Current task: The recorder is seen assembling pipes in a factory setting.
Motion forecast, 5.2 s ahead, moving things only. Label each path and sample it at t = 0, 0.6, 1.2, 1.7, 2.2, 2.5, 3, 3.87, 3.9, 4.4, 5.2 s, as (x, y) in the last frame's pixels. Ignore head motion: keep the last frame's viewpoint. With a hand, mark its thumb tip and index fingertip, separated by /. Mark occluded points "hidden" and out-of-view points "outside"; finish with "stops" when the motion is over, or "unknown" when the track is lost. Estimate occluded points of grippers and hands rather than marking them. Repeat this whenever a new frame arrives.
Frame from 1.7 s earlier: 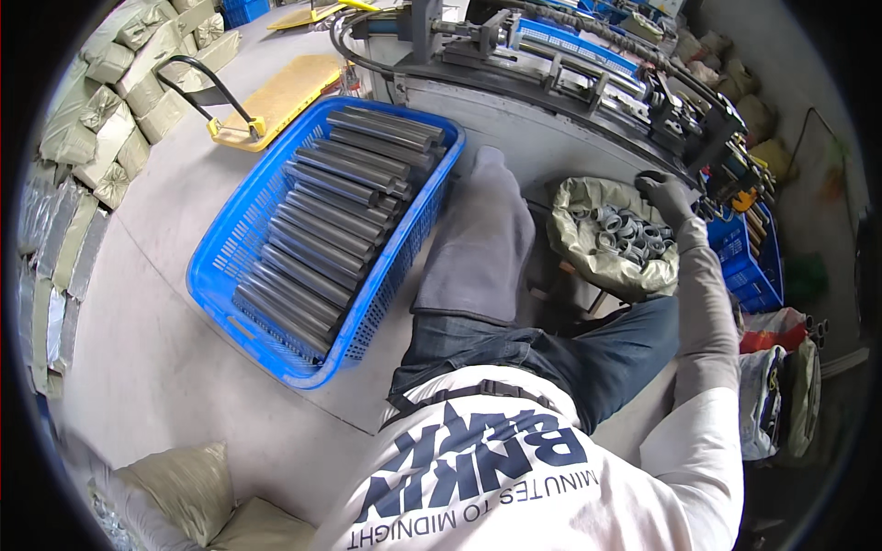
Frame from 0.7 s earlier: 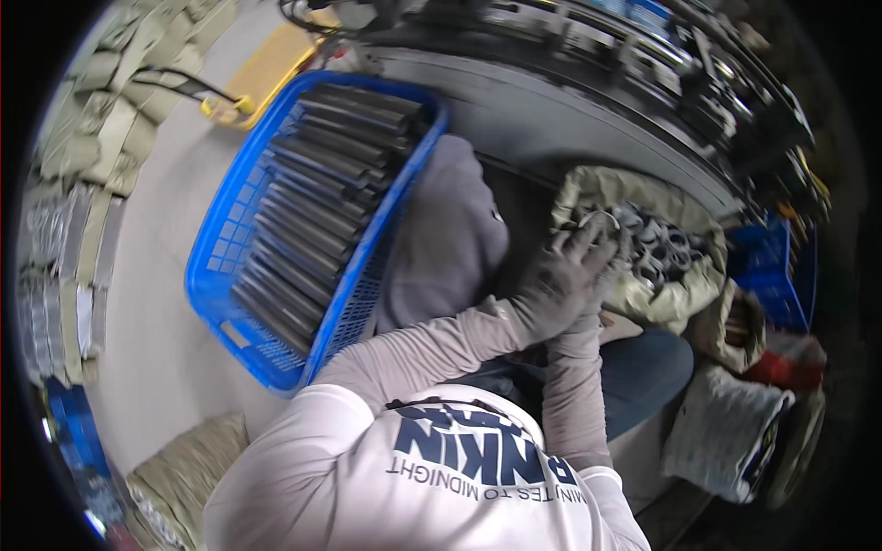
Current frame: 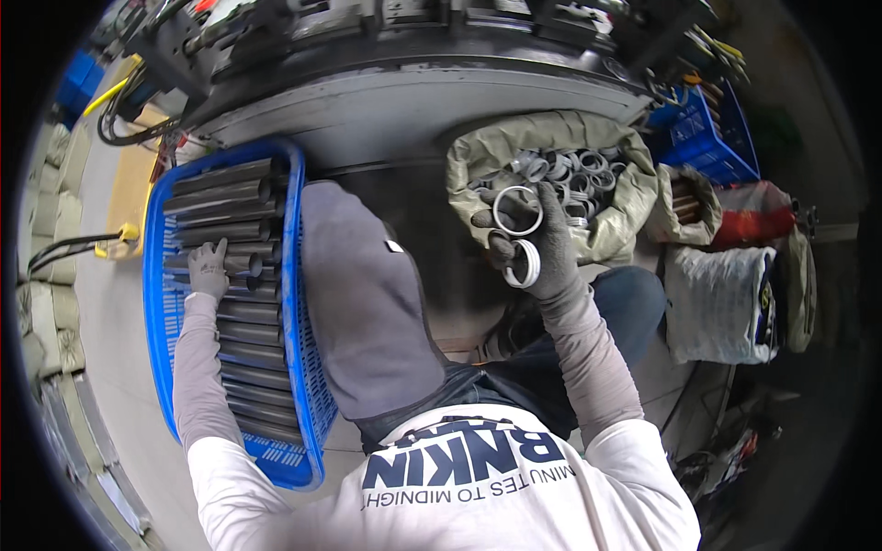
shiny steel tube: (220, 263) (390, 277) (387, 273) (379, 270) (408, 247) (313, 210) (430, 286) (409, 282) stops
gray threaded ring: (518, 211) (508, 237) hidden hidden (536, 230) (495, 225) (280, 322) (271, 327) stops
gray threaded ring: (522, 263) (514, 279) (508, 278) (492, 282) (525, 273) (521, 272) (562, 268) (531, 257) (529, 257) (521, 238) (534, 240)
left hand: (217, 275)/(216, 245) (423, 287)/(427, 235) (429, 289)/(433, 234) (439, 284)/(439, 235) (289, 285)/(314, 271) (195, 212)/(229, 160) (457, 303)/(471, 245) (456, 295)/(455, 257) (455, 295)/(455, 257) (445, 292)/(447, 235) (434, 298)/(440, 245)
right hand: (543, 186)/(485, 194) (521, 221)/(495, 204) (514, 219)/(490, 212) (493, 223)/(485, 213) (536, 224)/(521, 206) (546, 212)/(515, 197) (580, 225)/(556, 194) (556, 218)/(521, 208) (554, 216)/(518, 210) (532, 216)/(512, 203) (530, 220)/(508, 210)

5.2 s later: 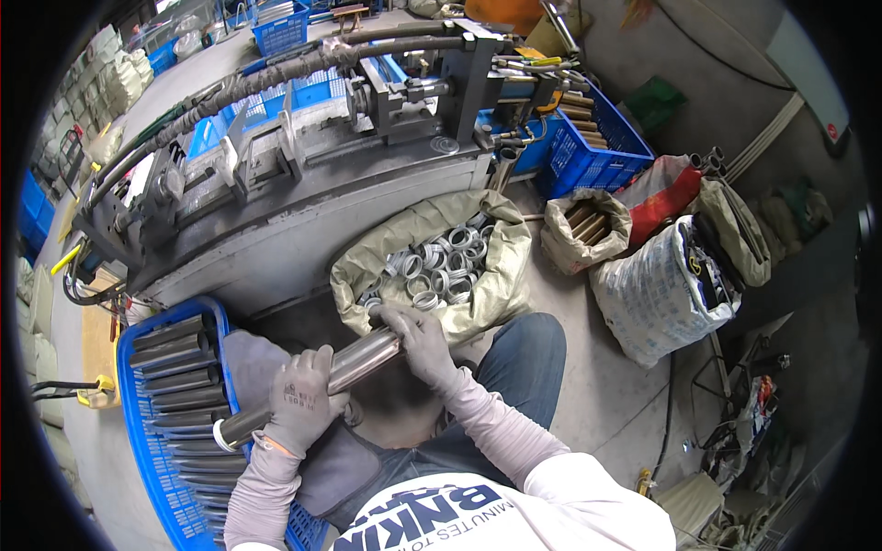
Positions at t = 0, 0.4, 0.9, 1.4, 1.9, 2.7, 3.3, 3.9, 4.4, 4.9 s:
shiny steel tube: (311, 386) (317, 380) (319, 381) (318, 380) (318, 384) (309, 370) (288, 209) (261, 126) stops
gray threaded ring: (220, 435) (221, 429) (220, 430) (220, 429) (221, 428) (224, 411) (175, 238) (172, 167) (181, 171) (181, 171)
gray threaded ring: (403, 327) (406, 327) (426, 318) (422, 320) (408, 332) (374, 337) (413, 191) (352, 98) stops
left hand: (342, 395)/(330, 352) (343, 393)/(332, 346) (342, 393)/(331, 347) (340, 393)/(330, 348) (344, 394)/(334, 351) (319, 399)/(318, 352) (281, 223)/(285, 193) (255, 134)/(260, 110) (347, 304)/(341, 288) (354, 331)/(348, 309)
right hand: (393, 311)/(379, 308) (407, 305)/(387, 310) (401, 324)/(413, 287) (397, 328)/(403, 297) (397, 320)/(388, 314) (422, 293)/(375, 300) (430, 251)/(442, 215) (446, 255)/(445, 241) (435, 265)/(431, 255) (419, 282)/(415, 277)

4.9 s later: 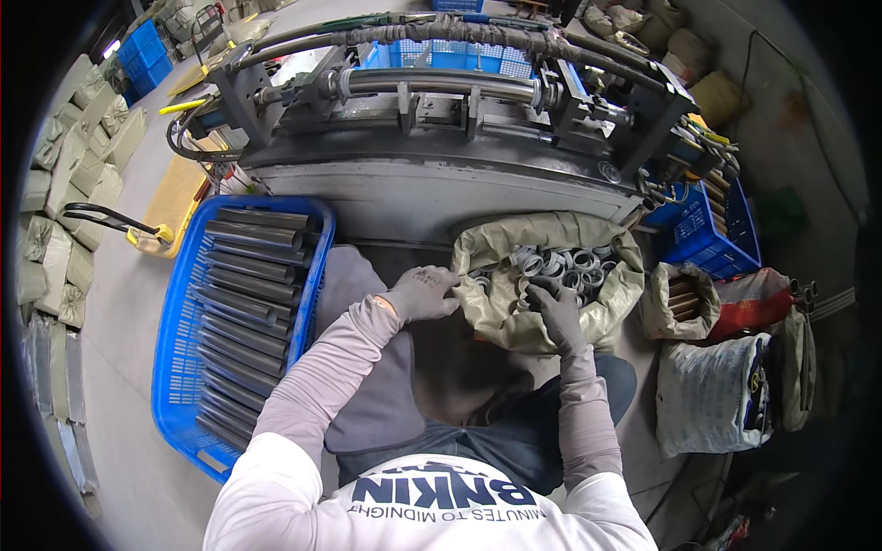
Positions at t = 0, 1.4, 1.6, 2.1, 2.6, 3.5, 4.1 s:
left hand: (455, 303)/(456, 280) (455, 305)/(457, 283) (457, 308)/(457, 284) (455, 305)/(457, 284) (456, 306)/(456, 285) (457, 277)/(455, 259) (438, 87)/(448, 68)

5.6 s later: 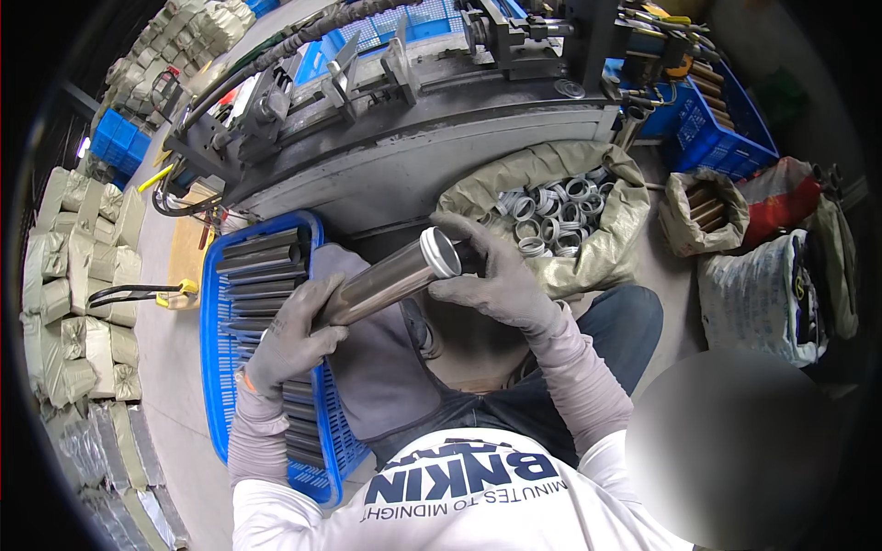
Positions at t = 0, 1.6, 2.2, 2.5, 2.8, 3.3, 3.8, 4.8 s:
shiny steel tube: (365, 292) (413, 229) (375, 251) (376, 248) (378, 245) (382, 245) (408, 230) (438, 226)
gray threaded ring: hidden (302, 247) (265, 279) (264, 275) (262, 278) (268, 285) (272, 268) (368, 232)
gray threaded ring: (440, 253) (546, 209) (475, 228) (475, 224) (480, 217) (486, 211) (543, 189) (527, 226)
left hand: (339, 338)/(340, 281) (314, 261)/(287, 220) (258, 286)/(271, 266) (254, 279)/(270, 265) (253, 279)/(272, 269) (252, 270)/(288, 269) (273, 273)/(290, 258) (357, 281)/(318, 222)
right hand: (436, 291)/(436, 220) (554, 205)/(535, 205) (483, 268)/(483, 192) (481, 260)/(483, 194) (485, 252)/(484, 197) (488, 254)/(489, 192) (552, 202)/(531, 181) (541, 207)/(521, 221)

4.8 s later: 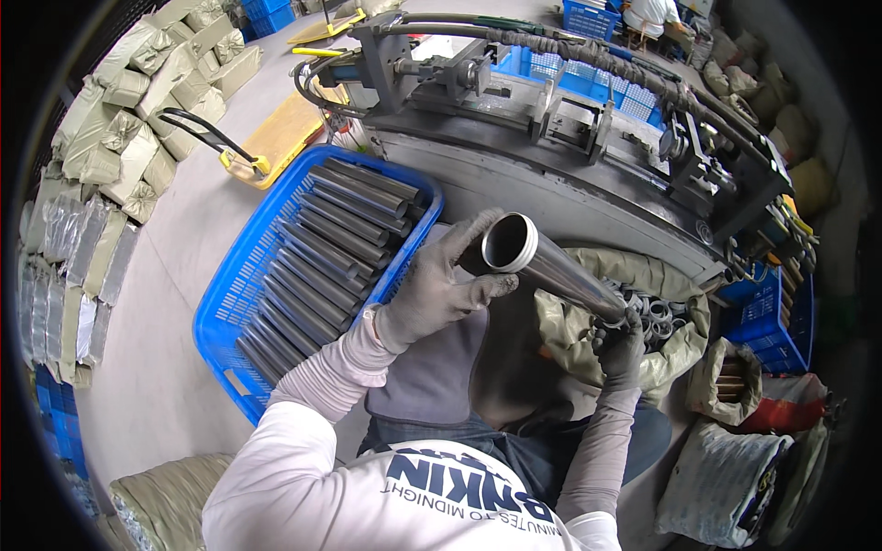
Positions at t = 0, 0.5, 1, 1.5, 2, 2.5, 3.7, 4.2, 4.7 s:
shiny steel tube: (562, 275) (536, 276) (545, 280) (581, 199) (579, 86) (587, 73) hidden hidden hidden
gray threaded ring: (509, 244) (428, 226) hidden hidden hidden (505, 51) hidden hidden hidden
gray threaded ring: (620, 317) (631, 314) (638, 325) (694, 225) (667, 130) (665, 106) hidden hidden hidden
shiny steel tube: hidden hidden hidden hidden hidden hidden (414, 207) (493, 314) (502, 306)
left hand: (511, 288)/(497, 213) (440, 221)/(451, 212) (443, 203)/(458, 209) (466, 155)/(486, 169) (523, 233)/(518, 222) (533, 233)/(531, 221) (401, 245)/(405, 208) (481, 330)/(507, 294) (484, 322)/(508, 283)
right hand: (632, 307)/(609, 308) (645, 300)/(615, 288) (648, 306)/(624, 303) (598, 204)/(579, 195) (586, 73)/(570, 75) (575, 75)/(577, 80) (598, 330)/(608, 326) (614, 330)/(626, 314) (653, 318)/(623, 300)

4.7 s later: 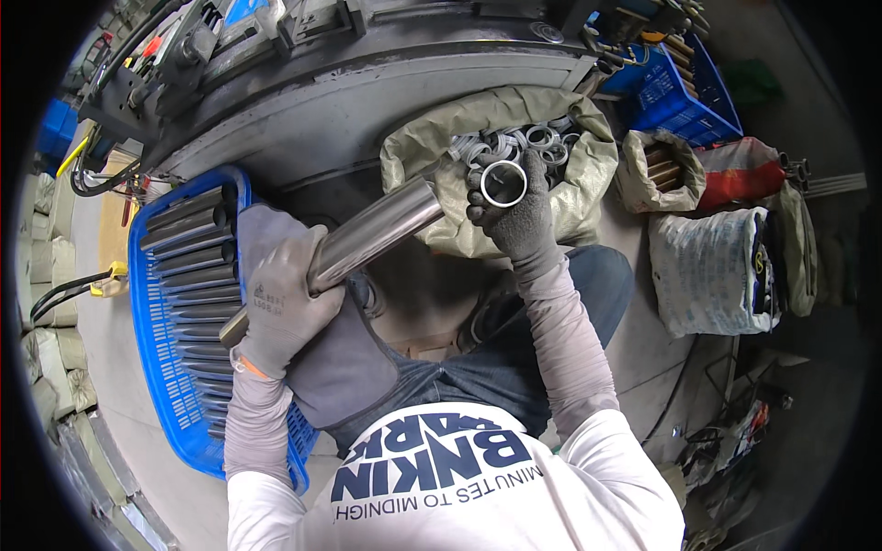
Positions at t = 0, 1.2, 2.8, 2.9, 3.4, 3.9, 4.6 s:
shiny steel tube: (335, 258) (320, 275) (241, 263) (257, 252) (312, 267) (328, 269) (296, 45)
gray threaded ring: (503, 183) (440, 216) hidden (218, 360) (213, 343) (217, 329) (160, 108)
gray threaded ring: hidden hidden (343, 269) (355, 223) (444, 210) (446, 213) (457, 9)
left hand: (331, 286)/(324, 231) (369, 287)/(342, 237) (262, 284)/(235, 250) (268, 278)/(238, 242) (318, 285)/(307, 240) (346, 285)/(337, 241) (301, 62)/(310, 17)
right hand: (531, 155)/(481, 155) (432, 189)/(426, 185) (363, 257)/(364, 266) (361, 213)/(351, 234) (433, 208)/(425, 178) (437, 202)/(424, 191) (516, 133)/(504, 111)

